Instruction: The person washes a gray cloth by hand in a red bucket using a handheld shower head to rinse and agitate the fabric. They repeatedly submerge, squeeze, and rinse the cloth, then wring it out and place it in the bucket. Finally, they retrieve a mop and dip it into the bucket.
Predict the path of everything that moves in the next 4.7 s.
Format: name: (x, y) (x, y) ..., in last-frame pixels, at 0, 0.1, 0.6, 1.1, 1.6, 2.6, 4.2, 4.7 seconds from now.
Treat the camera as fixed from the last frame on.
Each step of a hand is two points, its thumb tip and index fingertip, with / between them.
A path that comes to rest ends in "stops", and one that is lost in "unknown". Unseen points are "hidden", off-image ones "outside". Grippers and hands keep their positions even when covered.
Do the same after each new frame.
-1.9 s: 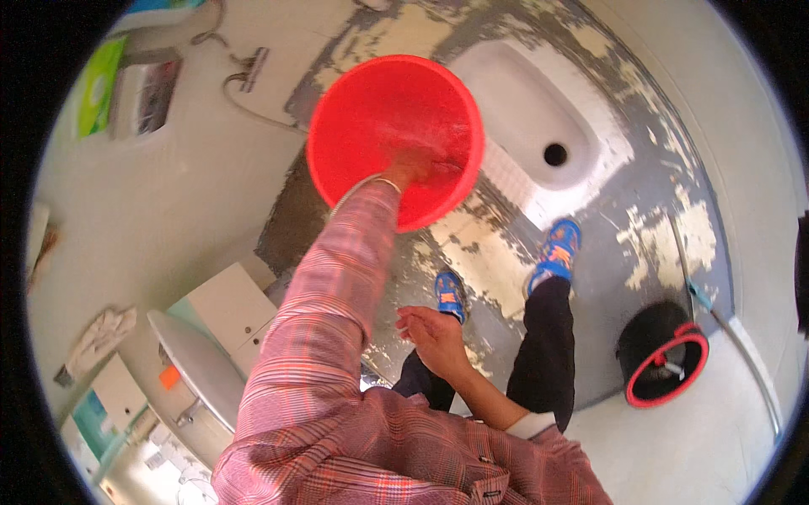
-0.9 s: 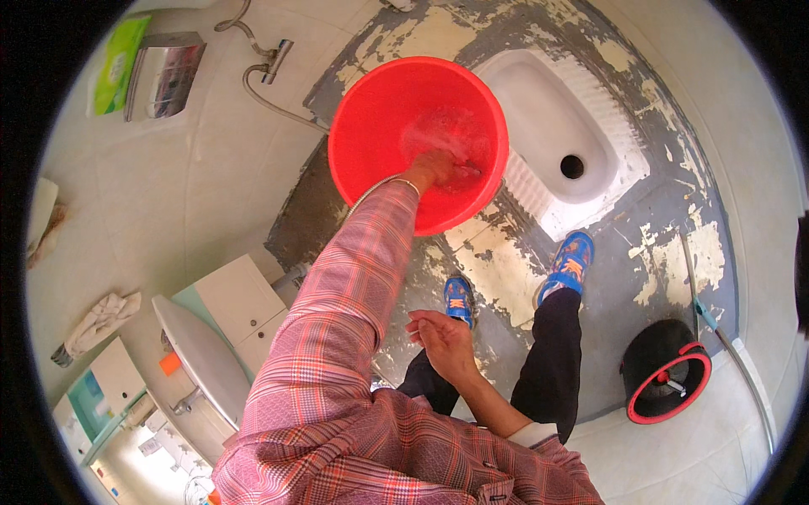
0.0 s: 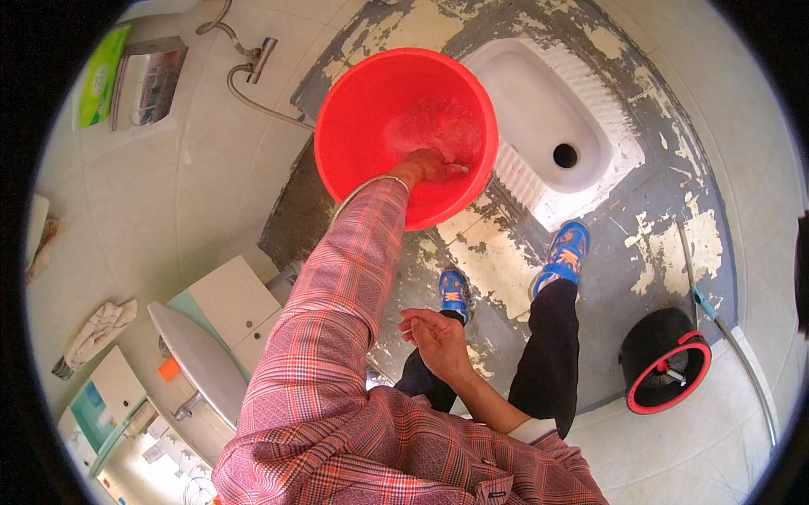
left hand: (467, 171)/(452, 166) (466, 171)/(451, 163) (461, 160)/(450, 155) (464, 160)/(452, 155) (451, 162)/(443, 156) (452, 160)/(441, 154) (450, 168)/(439, 164) (460, 170)/(452, 164)

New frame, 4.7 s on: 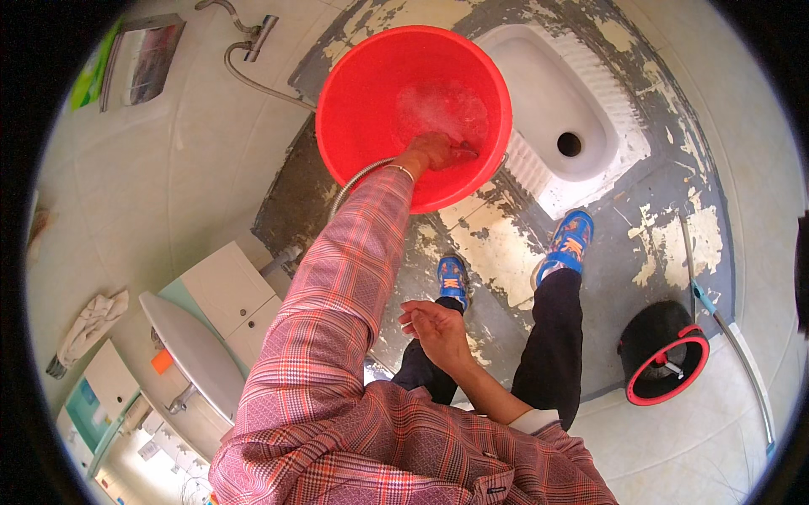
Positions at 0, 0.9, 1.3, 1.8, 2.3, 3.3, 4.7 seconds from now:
chrome handheld shower head with hose: (461, 151) (460, 133) (457, 139) (458, 140) (457, 139) (456, 140) (464, 141)
left hand: (466, 154)/(457, 148) (455, 141)/(444, 135) (445, 145)/(441, 142) (446, 145)/(441, 142) (445, 145)/(440, 144) (450, 146)/(441, 142) (462, 142)/(452, 138)

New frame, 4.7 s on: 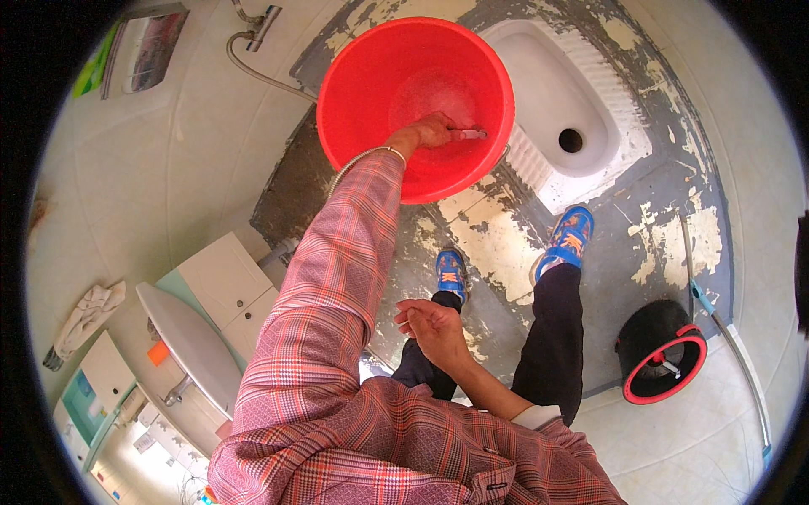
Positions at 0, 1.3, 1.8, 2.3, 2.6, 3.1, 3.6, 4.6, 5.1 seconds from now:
left hand: (463, 135)/(454, 131) (458, 148)/(446, 141) (459, 146)/(445, 142) (463, 146)/(447, 140) (463, 149)/(448, 141) (459, 149)/(447, 143) (468, 149)/(450, 142) stops

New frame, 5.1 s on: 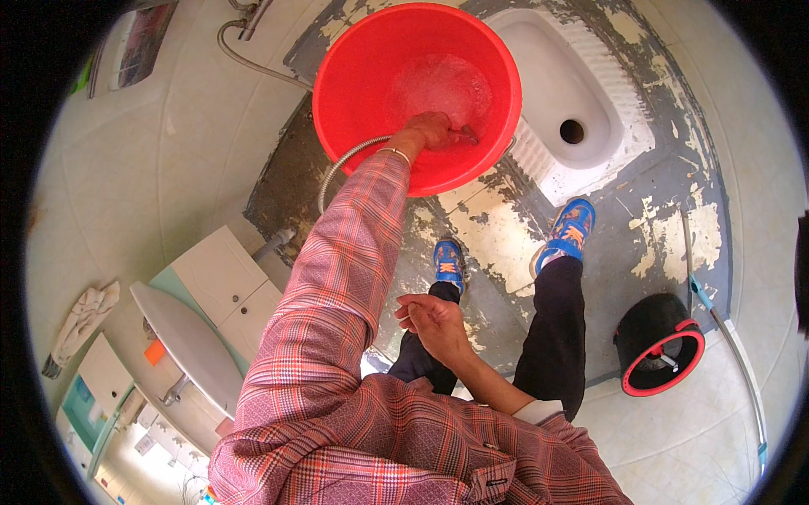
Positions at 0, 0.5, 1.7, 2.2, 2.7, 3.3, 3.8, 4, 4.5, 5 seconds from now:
chrome handheld shower head with hose: (461, 134) (461, 134) (463, 135) (457, 135) (457, 135) (461, 136) (460, 135) (461, 135) (462, 134) (477, 107)
left hand: (468, 140)/(452, 135) (468, 142)/(465, 131) (465, 139)/(447, 132) (462, 138)/(452, 128) (457, 139)/(450, 129) (472, 142)/(463, 133) (465, 140)/(456, 132) (461, 138)/(451, 131) (462, 140)/(452, 128) (464, 128)/(458, 118)
right hand: (411, 304)/(400, 301) (412, 306)/(401, 302) (409, 310)/(398, 306) (403, 304)/(391, 301) (405, 303)/(392, 300) (402, 307)/(391, 304) (400, 308)/(389, 305) (400, 309)/(389, 306) (401, 307)/(390, 304) (414, 287)/(403, 285)

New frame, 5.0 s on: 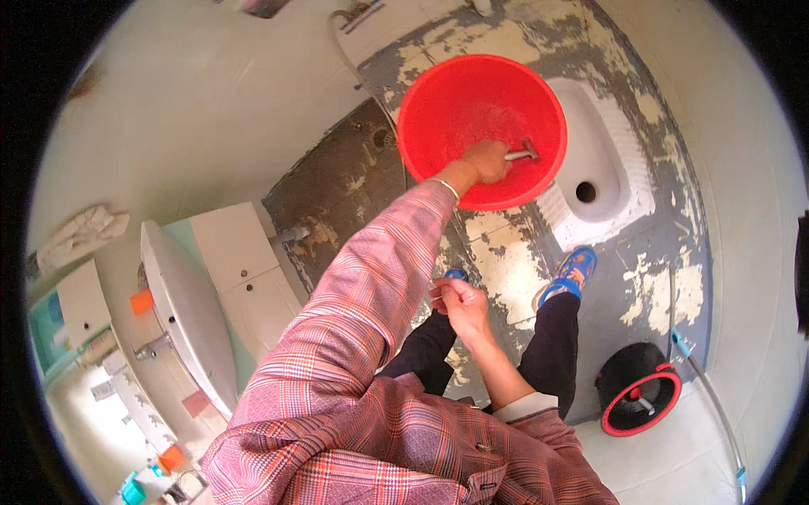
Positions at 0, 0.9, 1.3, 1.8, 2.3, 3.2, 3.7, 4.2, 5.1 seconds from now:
chrome handheld shower head with hose: (521, 154) (177, 269) (148, 341) (155, 319) (152, 315) (189, 340) (190, 345) (190, 345) hidden
left hand: (510, 167)/(505, 159) (219, 275)/(221, 252) (138, 347)/(139, 338) (152, 301)/(155, 295) (183, 385)/(186, 372) (302, 460)/(303, 451) (371, 476)/(382, 470) (368, 494)/(375, 495) (427, 490)/(442, 488)
right hand: (446, 287)/(436, 284) (402, 305)/(399, 294) (215, 306)/(212, 294) (148, 311)/(139, 300) (150, 325)/(145, 320) (198, 335)/(188, 323) (165, 363)/(165, 352) (272, 465)/(277, 463) (313, 464)/(318, 461)

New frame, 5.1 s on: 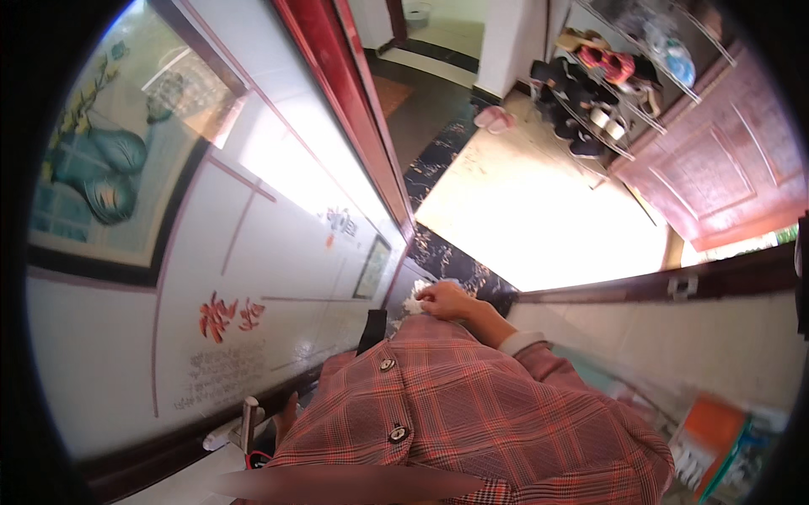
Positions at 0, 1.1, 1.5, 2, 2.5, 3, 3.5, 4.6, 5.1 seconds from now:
dark red door with frosted glass panel: (247, 240) (276, 101) (270, 156) (270, 156) (270, 156) (329, 140) (362, 151) (496, 198) hidden
left hand: (295, 398)/(286, 390) (451, 218)/(441, 221) (418, 225)/(410, 238) (404, 216)/(395, 244) (380, 153)/(370, 181) (367, 136)/(361, 148) (382, 156)/(376, 158) (425, 161)/(428, 165) (248, 212)/(253, 224)
right hand: (422, 305)/(419, 300) (498, 156)/(492, 156) (490, 118)/(486, 121) (482, 97)/(480, 101) (485, 84)/(485, 88) (469, 74)/(468, 78) (420, 69)/(420, 74) (327, 79)/(328, 83) (298, 89)/(299, 93)

